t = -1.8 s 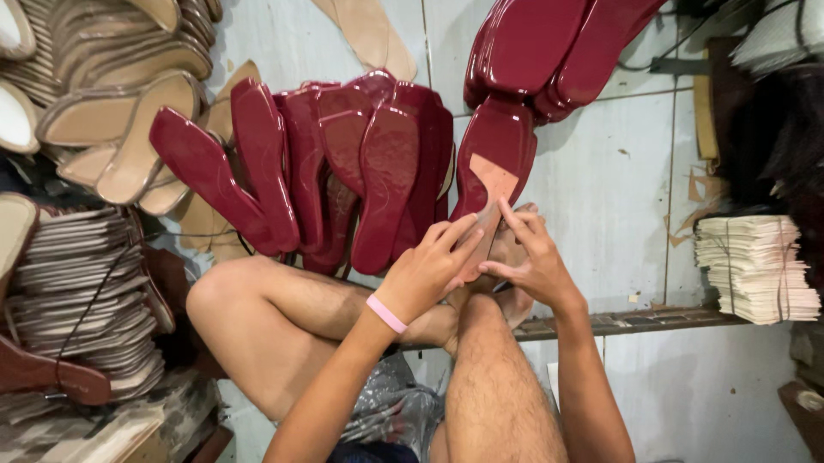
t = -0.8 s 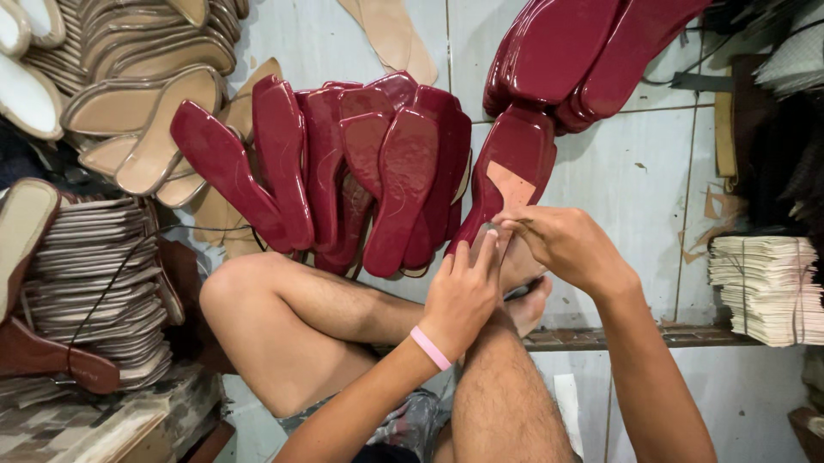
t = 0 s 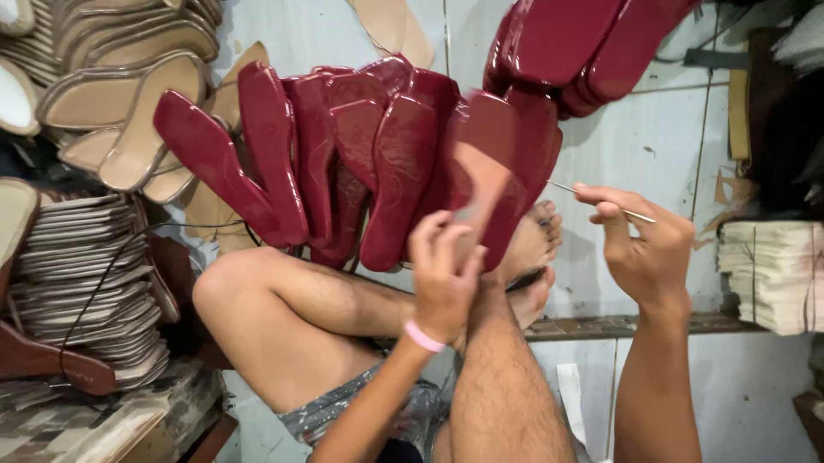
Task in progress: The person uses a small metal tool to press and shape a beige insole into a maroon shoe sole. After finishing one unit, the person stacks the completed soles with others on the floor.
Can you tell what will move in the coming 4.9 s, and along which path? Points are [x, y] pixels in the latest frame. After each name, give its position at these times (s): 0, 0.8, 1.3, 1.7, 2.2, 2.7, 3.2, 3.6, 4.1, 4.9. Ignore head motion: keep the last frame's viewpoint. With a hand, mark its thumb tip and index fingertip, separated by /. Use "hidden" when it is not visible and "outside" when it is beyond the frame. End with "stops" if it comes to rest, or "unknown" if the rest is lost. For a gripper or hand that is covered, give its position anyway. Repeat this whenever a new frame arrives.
beige insole template: [482, 190] [532, 199] [523, 192] [525, 192] [528, 192] [529, 190] [527, 182] [525, 185] [396, 176] [537, 202]
thin metal tool: [600, 202] hidden hidden hidden hidden [561, 215] [563, 186] [564, 162] [608, 218] hidden
maroon shoe sole: [476, 167] [385, 162] [385, 162] [385, 162] [385, 162] [385, 162] [385, 162] [385, 162] hidden hidden
maroon shoe sole: [533, 148] [533, 148] [531, 162] [530, 165] [529, 167] [527, 165] [523, 165] [518, 162] [386, 140] [386, 154]
maroon shoe sole: hidden hidden hidden hidden hidden hidden hidden hidden [513, 190] [530, 181]
left hand: [479, 249]/[465, 225] [516, 257]/[496, 215] [483, 276]/[510, 219] [481, 273]/[507, 220] [479, 272]/[514, 232] [482, 268]/[491, 247] [482, 263]/[503, 223] [504, 264]/[502, 224] [399, 227]/[385, 204] [476, 284]/[504, 233]
right hand: [601, 193]/[589, 185] [524, 251]/[553, 199] [506, 254]/[542, 195] [504, 254]/[541, 195] [502, 257]/[544, 191] [558, 203]/[546, 198] [540, 199]/[535, 188] [547, 154]/[536, 148] [612, 208]/[595, 208] [505, 252]/[556, 195]

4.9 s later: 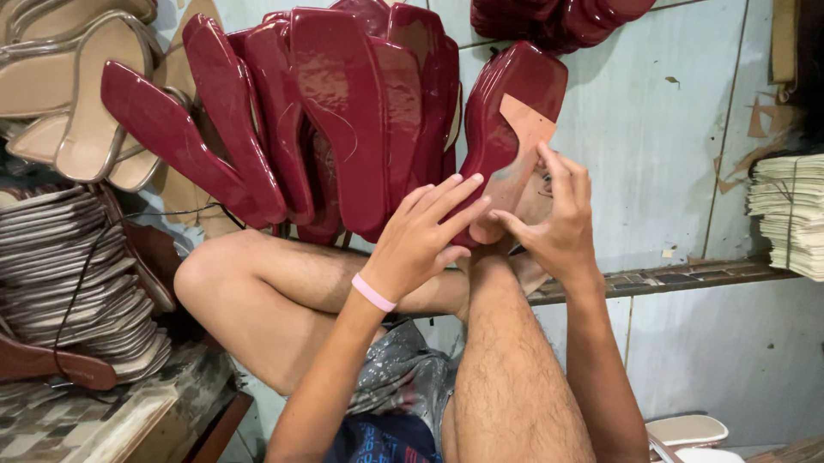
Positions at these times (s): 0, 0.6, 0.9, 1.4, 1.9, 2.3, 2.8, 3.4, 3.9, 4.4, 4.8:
beige insole template: [521, 157] [516, 156] [512, 155] [516, 156] [516, 157] [515, 159] [513, 149] [507, 165] [473, 163] [321, 162] [500, 167]
thin metal tool: hidden hidden hidden hidden hidden hidden hidden hidden [592, 181] [573, 186] hidden
maroon shoe sole: [512, 132] [510, 132] [507, 130] [510, 131] [510, 132] [508, 131] [504, 130] [504, 120] [473, 135] [289, 133] [286, 126]
left hand: [461, 255]/[484, 198] [461, 252]/[476, 207] [459, 246]/[490, 193] [461, 244]/[492, 197] [474, 251]/[496, 198] [474, 247]/[497, 202] [467, 239]/[491, 199] [467, 243]/[489, 199] [465, 227]/[446, 204] [343, 204]/[303, 187] [504, 238]/[473, 187]
right hand: [492, 216]/[543, 145] [492, 223]/[540, 148] [489, 228]/[531, 155] [487, 229]/[534, 156] [488, 227]/[536, 156] [554, 174]/[540, 172] [510, 188]/[499, 174] [507, 150]/[493, 116] [600, 170]/[578, 162] [580, 180]/[559, 185] [498, 207]/[526, 165]

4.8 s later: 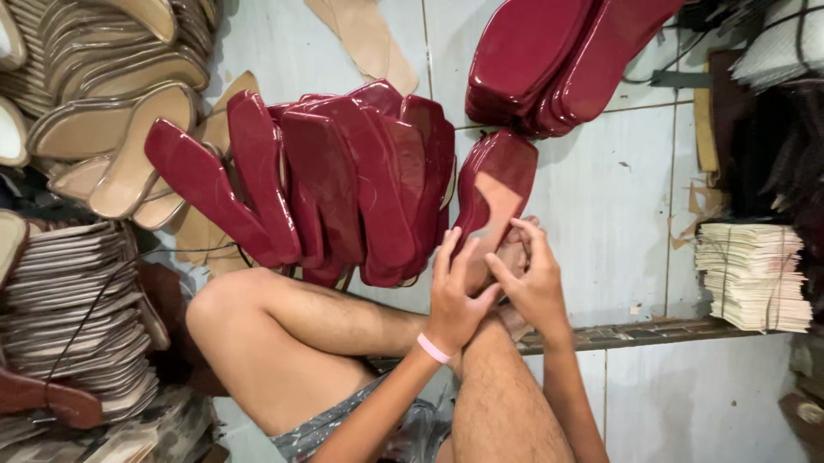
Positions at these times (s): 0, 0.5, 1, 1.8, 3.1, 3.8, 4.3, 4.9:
beige insole template: [496, 221] [490, 216] [493, 213] [501, 211] [500, 212] [504, 204] [504, 204] [493, 208]
thin metal tool: hidden hidden hidden hidden [568, 227] [504, 235] [503, 233] [551, 204]
left hand: [499, 283]/[474, 236] [474, 252]/[456, 216] [478, 279]/[469, 222] [466, 293]/[491, 251] [481, 290]/[489, 250] [473, 283]/[488, 251] [476, 279]/[489, 249] [479, 263]/[469, 236]
right hand: [492, 255]/[517, 220] [486, 263]/[522, 209] [489, 266]/[526, 212] [491, 269]/[515, 214] [575, 217]/[563, 229] [505, 235]/[501, 223] [505, 233]/[501, 224] [556, 200]/[544, 194]

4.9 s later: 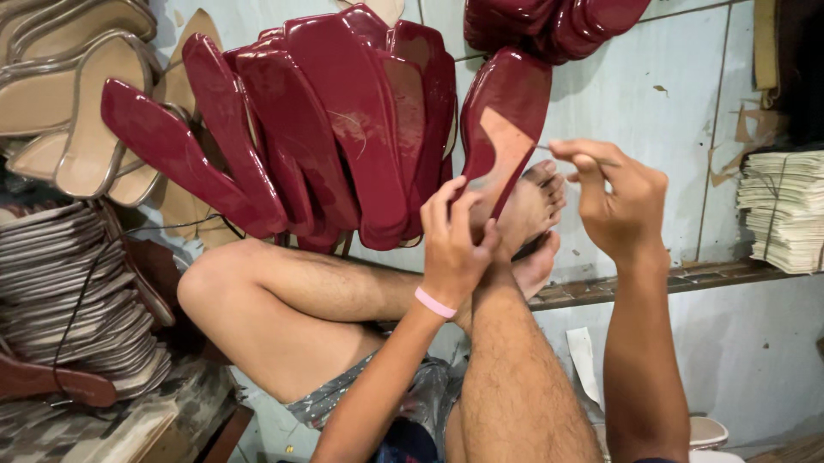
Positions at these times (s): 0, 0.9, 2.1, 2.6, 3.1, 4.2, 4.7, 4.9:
beige insole template: [505, 161] [470, 161] [508, 163] [509, 165] [512, 164] [512, 163] [522, 162] [517, 174]
thin metal tool: [573, 153] [601, 195] hidden hidden hidden [538, 141] [596, 177] [599, 180]
maroon shoe sole: [502, 132] [484, 141] [372, 137] stops
maroon shoe sole: hidden [524, 118] [505, 134] [506, 134] [507, 134] [506, 130] [513, 137] [503, 136]
left hand: [490, 223]/[478, 194] [464, 221]/[457, 195] [471, 249]/[495, 201] [469, 249]/[496, 204] [471, 243]/[493, 204] [503, 220]/[489, 197] [512, 219]/[498, 193] [498, 230]/[487, 206]
right hand: [580, 148]/[565, 141] [615, 187]/[594, 184] [492, 239]/[527, 167] [491, 239]/[527, 169] [545, 194]/[559, 168] [536, 138]/[527, 128] [611, 171]/[586, 171] [613, 173]/[589, 172]

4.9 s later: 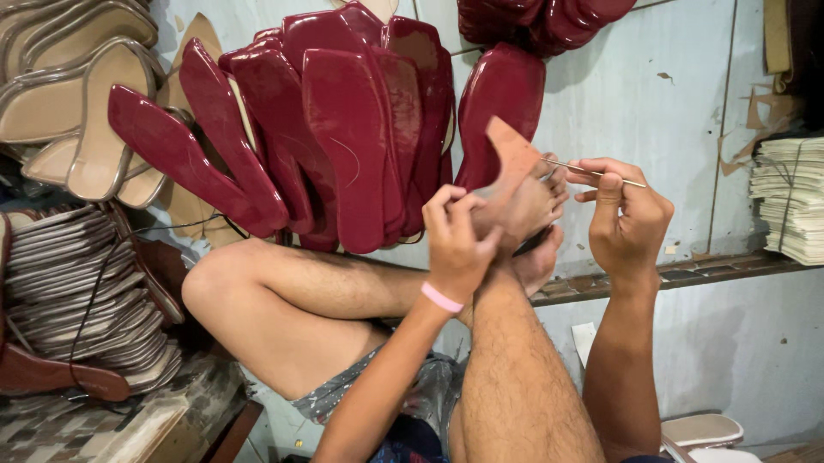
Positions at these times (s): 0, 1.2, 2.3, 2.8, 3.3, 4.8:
beige insole template: [511, 170] [500, 164] [508, 163] [508, 163] [511, 161] [495, 155]
thin metal tool: [595, 174] hidden hidden hidden hidden [576, 148]
maroon shoe sole: [497, 131] [289, 147] stops
left hand: [494, 227]/[482, 203] [485, 234]/[452, 176] [466, 246]/[493, 196] [466, 245]/[494, 197] [479, 229]/[491, 194] [486, 217]/[476, 192]
right hand: [609, 166]/[585, 166] [501, 215]/[534, 159] [497, 224]/[531, 153] [496, 225]/[531, 154] [570, 174]/[574, 153] [579, 142]/[565, 142]

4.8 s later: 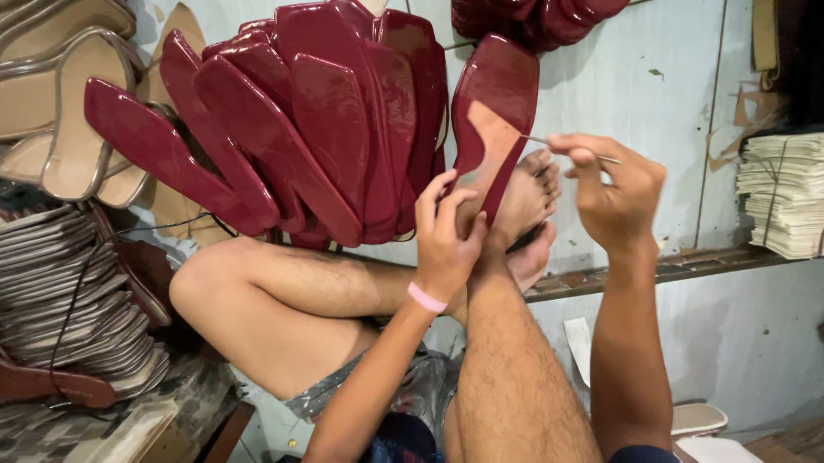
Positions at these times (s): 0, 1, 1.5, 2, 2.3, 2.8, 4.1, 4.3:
beige insole template: [491, 154] [489, 160] [497, 164] [504, 164] [500, 162] [500, 162] [506, 148] [503, 148]
thin metal tool: [572, 148] hidden hidden hidden hidden hidden [509, 179] [523, 179]
maroon shoe sole: [492, 126] [326, 128] stops
left hand: [482, 216]/[472, 191] [472, 216]/[461, 184] [469, 239]/[486, 191] [468, 243]/[491, 195] [466, 241]/[488, 196] [464, 241]/[487, 199] [464, 235]/[486, 203] [467, 234]/[489, 198]
right hand: [575, 142]/[561, 141] [516, 200]/[533, 166] [492, 228]/[517, 158] [489, 230]/[523, 158] [489, 229]/[526, 158] [486, 231]/[519, 159] [512, 184]/[501, 171] [514, 180]/[507, 168]

